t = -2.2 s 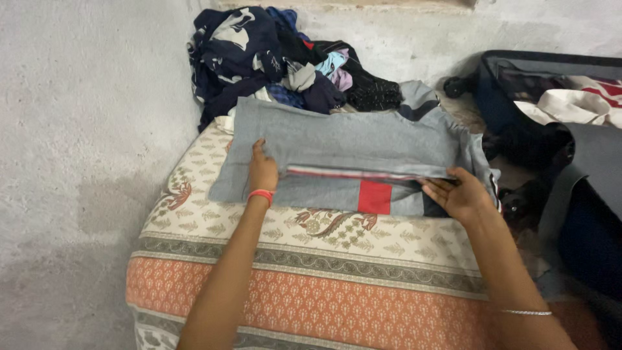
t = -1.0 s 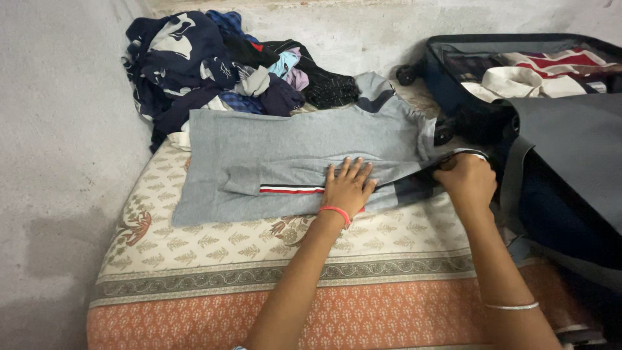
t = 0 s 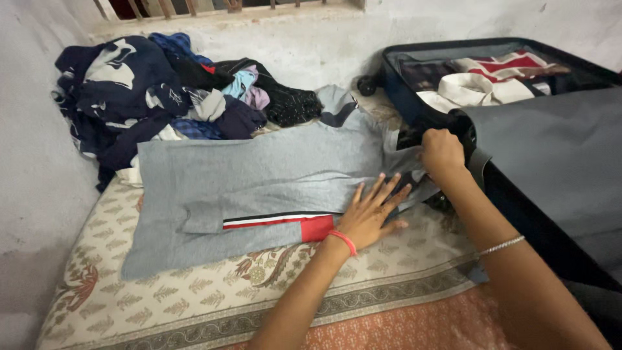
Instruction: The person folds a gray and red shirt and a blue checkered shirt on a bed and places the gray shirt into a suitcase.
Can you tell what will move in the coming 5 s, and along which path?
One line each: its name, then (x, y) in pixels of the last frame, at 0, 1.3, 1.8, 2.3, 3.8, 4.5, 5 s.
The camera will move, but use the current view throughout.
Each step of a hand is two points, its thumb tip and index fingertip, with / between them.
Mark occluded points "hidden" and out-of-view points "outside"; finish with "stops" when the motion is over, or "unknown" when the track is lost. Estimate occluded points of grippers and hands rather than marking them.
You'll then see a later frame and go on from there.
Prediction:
gray and red shirt: (282, 187) (288, 198) (286, 205) (291, 211) (298, 201) (295, 214) (293, 211)
left hand: (408, 229)/(409, 188) (177, 163)/(186, 146) (151, 178)/(164, 169) (157, 212)/(175, 200) (318, 155)/(321, 138) (349, 174)/(348, 158) (348, 170)/(344, 152)
right hand: (421, 154)/(428, 150) (309, 144)/(297, 133) (314, 154)/(310, 143) (324, 184)/(315, 181) (407, 93)/(397, 89) (361, 123)/(379, 120) (397, 107)/(394, 108)

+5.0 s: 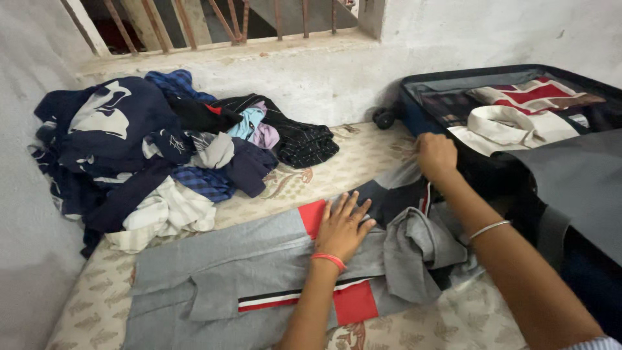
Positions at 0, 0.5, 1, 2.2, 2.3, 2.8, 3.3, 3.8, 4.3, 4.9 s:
gray and red shirt: (311, 264) (308, 263) (315, 265) (318, 271) (317, 273) (316, 269) (316, 262) (318, 261) (324, 268) (303, 280)
left hand: (375, 223)/(369, 200) (419, 235)/(406, 212) (342, 204)/(330, 188) (202, 237)/(192, 234) (200, 229)/(192, 228) (172, 261)/(159, 241) (374, 241)/(369, 208) (366, 234)/(351, 207) (171, 287)/(131, 282) (132, 269)/(147, 262)
right hand: (425, 145)/(421, 147) (404, 185)/(394, 181) (405, 195)/(407, 199) (332, 286)/(322, 259) (336, 283)/(323, 261) (321, 272)/(313, 256) (391, 189)/(388, 173) (399, 189)/(400, 169) (209, 276)/(210, 248) (169, 288)/(173, 259)

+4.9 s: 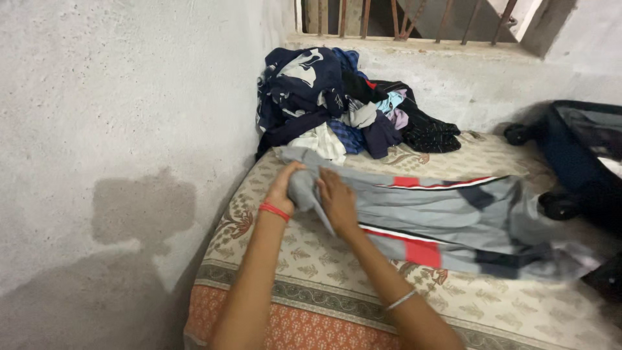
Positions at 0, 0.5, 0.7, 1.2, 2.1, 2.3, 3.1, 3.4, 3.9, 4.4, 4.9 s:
gray and red shirt: (408, 216) (434, 220) (454, 206) (461, 218) (452, 218) (453, 219) (455, 220) (458, 217) (429, 211) (449, 221) (434, 218)
left hand: (301, 165)/(306, 165) (394, 136)/(398, 139) (475, 124)/(473, 134) (422, 191)/(401, 174) (432, 206)/(405, 184) (433, 207)/(405, 185) (395, 205)/(371, 196) (405, 193)/(397, 187) (408, 161)/(400, 155) (461, 183)/(444, 157) (457, 223)/(437, 190)
right hand: (320, 183)/(322, 170) (410, 140)/(391, 131) (487, 157)/(459, 150) (504, 184)/(478, 177) (565, 191)/(537, 186) (547, 176)/(536, 175) (429, 201)/(433, 183) (424, 202)/(429, 185) (411, 186)/(395, 180) (478, 206)/(477, 185) (469, 213)/(469, 193)

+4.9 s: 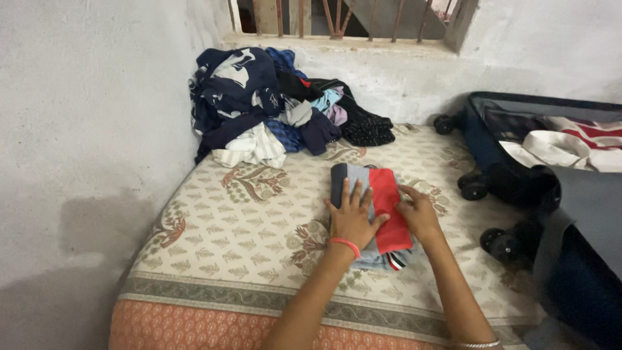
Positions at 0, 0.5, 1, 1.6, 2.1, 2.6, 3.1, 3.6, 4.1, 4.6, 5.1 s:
gray and red shirt: (369, 214) (366, 218) (372, 220) (374, 216) (368, 184) (375, 206) (370, 207) stops
left hand: (388, 217)/(369, 187) (384, 213)/(367, 182) (380, 214)/(364, 185) (361, 201)/(340, 197) (375, 175)/(373, 154) (382, 243)/(391, 210) (314, 177)/(309, 181) (312, 175)/(311, 185) (316, 174)/(316, 175) (352, 194)/(341, 178) (339, 196)/(325, 177)
right hand: (399, 207)/(400, 188) (332, 183)/(336, 171) (372, 198)/(371, 181) (379, 206)/(387, 189) (391, 175)/(381, 174) (430, 186)/(422, 194) (423, 178)/(420, 184) (409, 182)/(419, 189) (420, 178)/(414, 183) (388, 189)/(398, 174) (405, 190)/(415, 176)

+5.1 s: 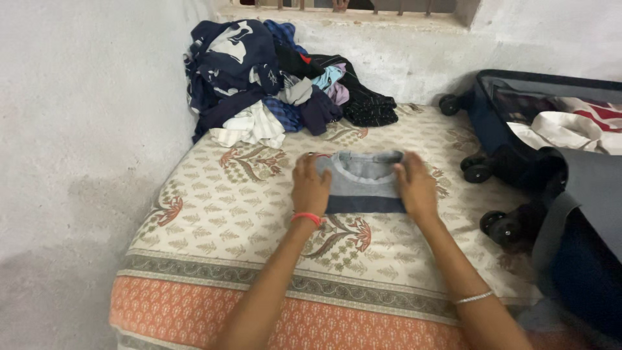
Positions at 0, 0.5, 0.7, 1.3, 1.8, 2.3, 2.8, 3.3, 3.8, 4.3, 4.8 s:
gray and red shirt: (362, 183) (369, 190) (375, 184) (503, 93) (564, 82) (551, 97) (553, 97) (554, 98) (555, 95) (531, 106) (552, 102)
left hand: (331, 174)/(317, 154) (327, 179)/(327, 178) (334, 172)/(335, 173) (441, 97)/(438, 99) (515, 81)/(497, 82) (499, 102)/(484, 101) (505, 94)/(482, 89) (491, 105)/(496, 84) (512, 85)/(503, 81) (532, 112)/(494, 97) (510, 96)/(504, 79)
right hand: (398, 168)/(409, 154) (413, 182)/(417, 185) (417, 173)/(414, 172) (554, 119)/(546, 94) outside/(615, 91) (586, 106)/(596, 100) (537, 97)/(534, 87) (509, 117)/(515, 106) (570, 85)/(580, 78) (554, 125)/(541, 114) (533, 104)/(535, 91)

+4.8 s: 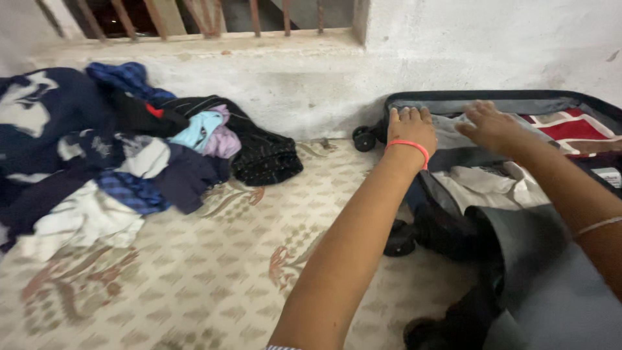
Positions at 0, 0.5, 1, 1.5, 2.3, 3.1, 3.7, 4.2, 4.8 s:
blue checkered shirt: (133, 192) (133, 192) (133, 192) (133, 192) (133, 192) (133, 192) (133, 192) (110, 206) (227, 209)
white garment: (83, 222) (83, 222) (83, 222) (83, 222) (57, 210) (56, 230) (69, 250) (13, 251) (65, 265)
left hand: (430, 128)/(422, 106) (372, 160)/(373, 121) (288, 270)/(278, 216) (214, 273)/(201, 229) (71, 262)/(27, 227) (75, 260)/(24, 222) (61, 268)/(57, 243) (100, 262)/(82, 238) (104, 270)/(42, 226)
right hand: (461, 131)/(462, 114) (377, 166)/(373, 123) (301, 243)/(303, 199) (216, 264)/(220, 219) (79, 227)/(72, 193) (92, 251)/(81, 239) (64, 255)/(82, 249) (110, 225)/(120, 213) (284, 213)/(277, 212)

